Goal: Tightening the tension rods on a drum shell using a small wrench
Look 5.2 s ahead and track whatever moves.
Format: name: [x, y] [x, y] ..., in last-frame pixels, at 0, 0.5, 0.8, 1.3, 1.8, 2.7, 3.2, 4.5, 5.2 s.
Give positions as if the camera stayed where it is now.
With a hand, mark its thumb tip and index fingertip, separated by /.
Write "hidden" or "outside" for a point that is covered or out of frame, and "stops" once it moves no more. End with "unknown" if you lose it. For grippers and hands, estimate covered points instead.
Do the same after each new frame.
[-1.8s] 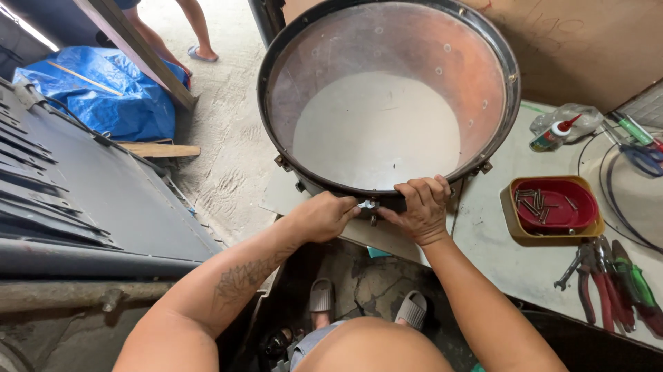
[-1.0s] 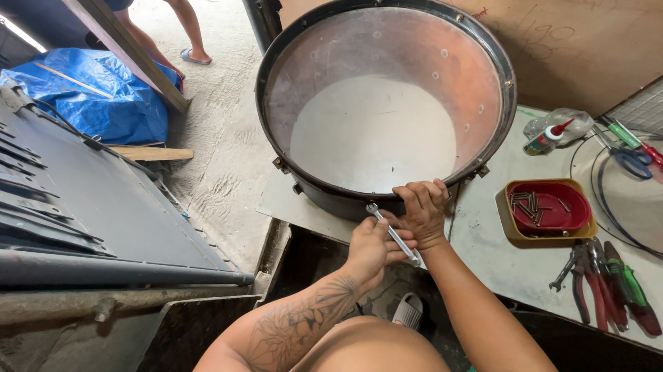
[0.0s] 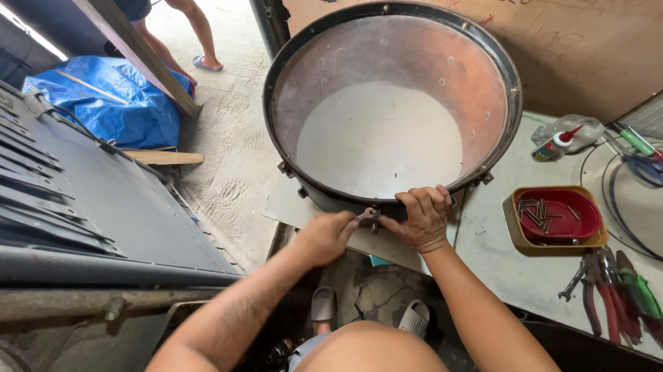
small silver wrench: [357, 218] [394, 241] [401, 234] [359, 216] [373, 244] [401, 234] [358, 216] [388, 239] [350, 222]
left hand: [357, 224]/[354, 221] [384, 225]/[391, 226] [390, 219]/[399, 221] [361, 221]/[351, 225] [373, 233]/[380, 235] [389, 220]/[399, 222] [362, 220]/[352, 226] [384, 221]/[394, 226] [353, 226]/[354, 229]

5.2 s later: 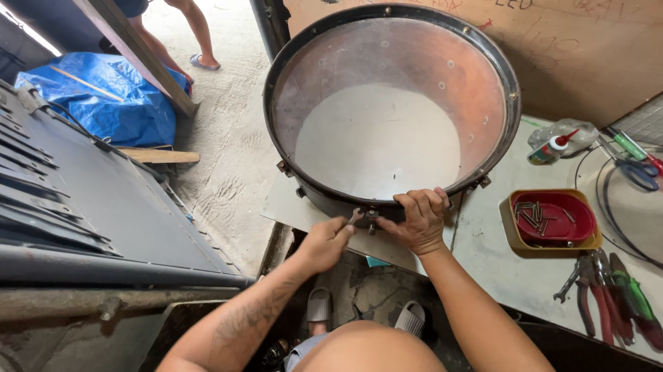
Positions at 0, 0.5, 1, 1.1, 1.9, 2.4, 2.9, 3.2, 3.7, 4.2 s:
small silver wrench: [349, 223] [371, 246] [368, 231] [365, 226] [339, 239] [295, 210] [271, 211] [274, 212] [275, 212] [288, 191]
metal drum tension rod: [372, 213] [371, 211] [371, 212] [370, 211] [349, 208] stops
left hand: [352, 228]/[353, 231] [373, 228]/[382, 233] [368, 224]/[380, 231] [369, 225]/[374, 235] [343, 246]/[343, 244] [317, 200]/[304, 198] [298, 204]/[281, 203] [299, 205]/[280, 202] [298, 204]/[280, 200] [288, 194]/[292, 194]
right hand: [375, 217]/[398, 198] [376, 217]/[398, 198] [375, 217]/[397, 198] [374, 217]/[396, 198] [376, 220]/[393, 194] [375, 233]/[386, 206] [467, 214]/[486, 195] [488, 234]/[504, 207] [489, 235]/[505, 212] [472, 210]/[489, 180]

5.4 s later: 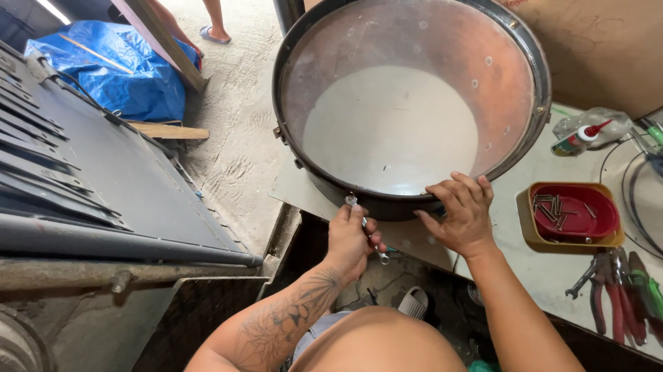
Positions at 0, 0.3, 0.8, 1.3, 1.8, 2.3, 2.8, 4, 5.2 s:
small silver wrench: [367, 229] [342, 212] [341, 200] [349, 219] [376, 223] [354, 224] [335, 200] [364, 218] [310, 207]
metal drum tension rod: [351, 197] [352, 198] [352, 200] [352, 200] [352, 198] [351, 194] [348, 196] [348, 190] [402, 211]
left hand: [357, 207]/[366, 211] [346, 205]/[351, 217] [341, 202]/[329, 204] [347, 216]/[360, 221] [362, 213]/[376, 214] [381, 234]/[367, 227] [313, 211]/[315, 208] [384, 223]/[380, 221] [313, 224]/[305, 218]
right hand: [417, 210]/[429, 189] [415, 210]/[429, 191] [414, 213]/[430, 192] [414, 211]/[429, 191] [414, 211]/[427, 191] [413, 209]/[428, 193] [411, 214]/[427, 193] [415, 211]/[428, 190] [479, 205]/[488, 167]

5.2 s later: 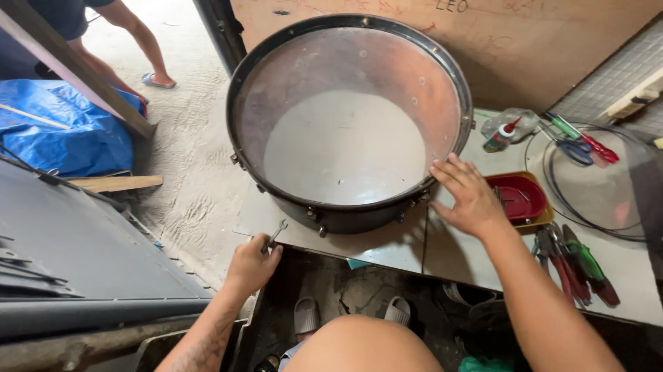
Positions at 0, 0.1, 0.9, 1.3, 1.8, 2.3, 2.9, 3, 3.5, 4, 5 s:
black-rimmed drum with clear head: [349, 117] [348, 118] [343, 132] [357, 119] stops
small silver wrench: [276, 235] [281, 244] [228, 186] [234, 158] [251, 201] [341, 254] [352, 246] [347, 246] [315, 224] [333, 260] [317, 229]
metal drum tension rod: [311, 213] [311, 213] [311, 213] [311, 213] [311, 213] [336, 222] [337, 222] [335, 222] stops
left hand: [281, 251]/[272, 246] [287, 258]/[280, 253] [248, 189]/[231, 174] [250, 159]/[237, 144] [249, 210]/[256, 212] [338, 248]/[342, 247] [350, 240]/[356, 239] [347, 241]/[353, 240] [316, 224]/[301, 227] [335, 256]/[340, 255] [319, 236]/[316, 235]
right hand: [430, 204]/[429, 170] [429, 196]/[428, 172] [363, 237]/[362, 224] [351, 224]/[350, 208] [354, 226]/[357, 200] [359, 229]/[359, 202] [375, 223]/[367, 204] [372, 223]/[367, 202] [355, 226]/[369, 205] [335, 222]/[367, 211] [332, 220]/[365, 212]

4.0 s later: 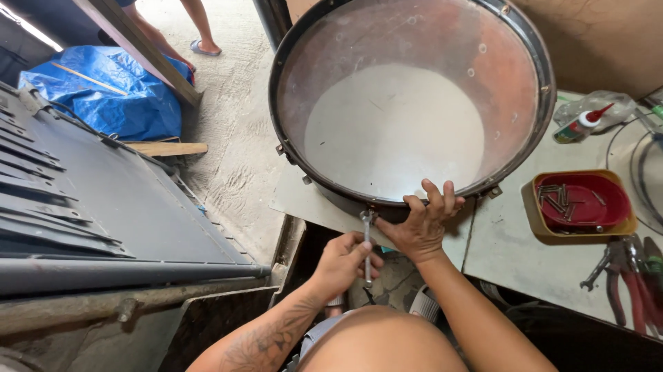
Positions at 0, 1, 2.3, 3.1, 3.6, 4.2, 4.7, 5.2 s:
small silver wrench: [367, 248] [352, 215] [387, 239] [346, 208] [369, 242] [379, 233] [347, 211] [383, 237]
metal drum tension rod: [370, 212] [368, 208] [361, 215] [354, 225] stops
left hand: [369, 245]/[374, 244] [354, 223]/[351, 221] [381, 231]/[390, 230] [348, 210]/[333, 213] [368, 240]/[373, 238] [384, 234]/[388, 236] [343, 216]/[339, 216] [381, 234]/[386, 232]
right hand: [371, 210]/[407, 201] [368, 207]/[405, 203] [391, 212]/[403, 192] stops

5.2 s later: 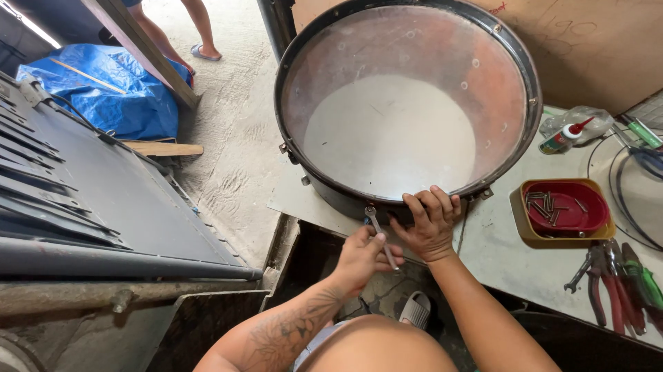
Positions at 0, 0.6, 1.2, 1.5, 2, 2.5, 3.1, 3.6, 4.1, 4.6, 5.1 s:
small silver wrench: [382, 239] [363, 226] [352, 225] [375, 240] [391, 238] [351, 209] [360, 242] [390, 239] [350, 216] [352, 239] [388, 235]
left hand: [381, 235]/[385, 234] [362, 234]/[364, 238] [349, 234]/[354, 230] [373, 232]/[376, 229] [383, 227]/[390, 227] [350, 213]/[339, 214] [362, 237]/[368, 239] [384, 229]/[391, 230] [348, 221]/[346, 218] [355, 232]/[361, 230] [380, 225]/[386, 224]
right hand: [390, 215]/[405, 195] [392, 215]/[403, 196] [389, 217]/[404, 195] [388, 217]/[404, 195] [392, 216]/[403, 195] [389, 218]/[404, 197] [371, 210]/[405, 203] [373, 214]/[401, 202] [370, 208]/[402, 205] [367, 208]/[401, 201] [377, 205]/[400, 199]

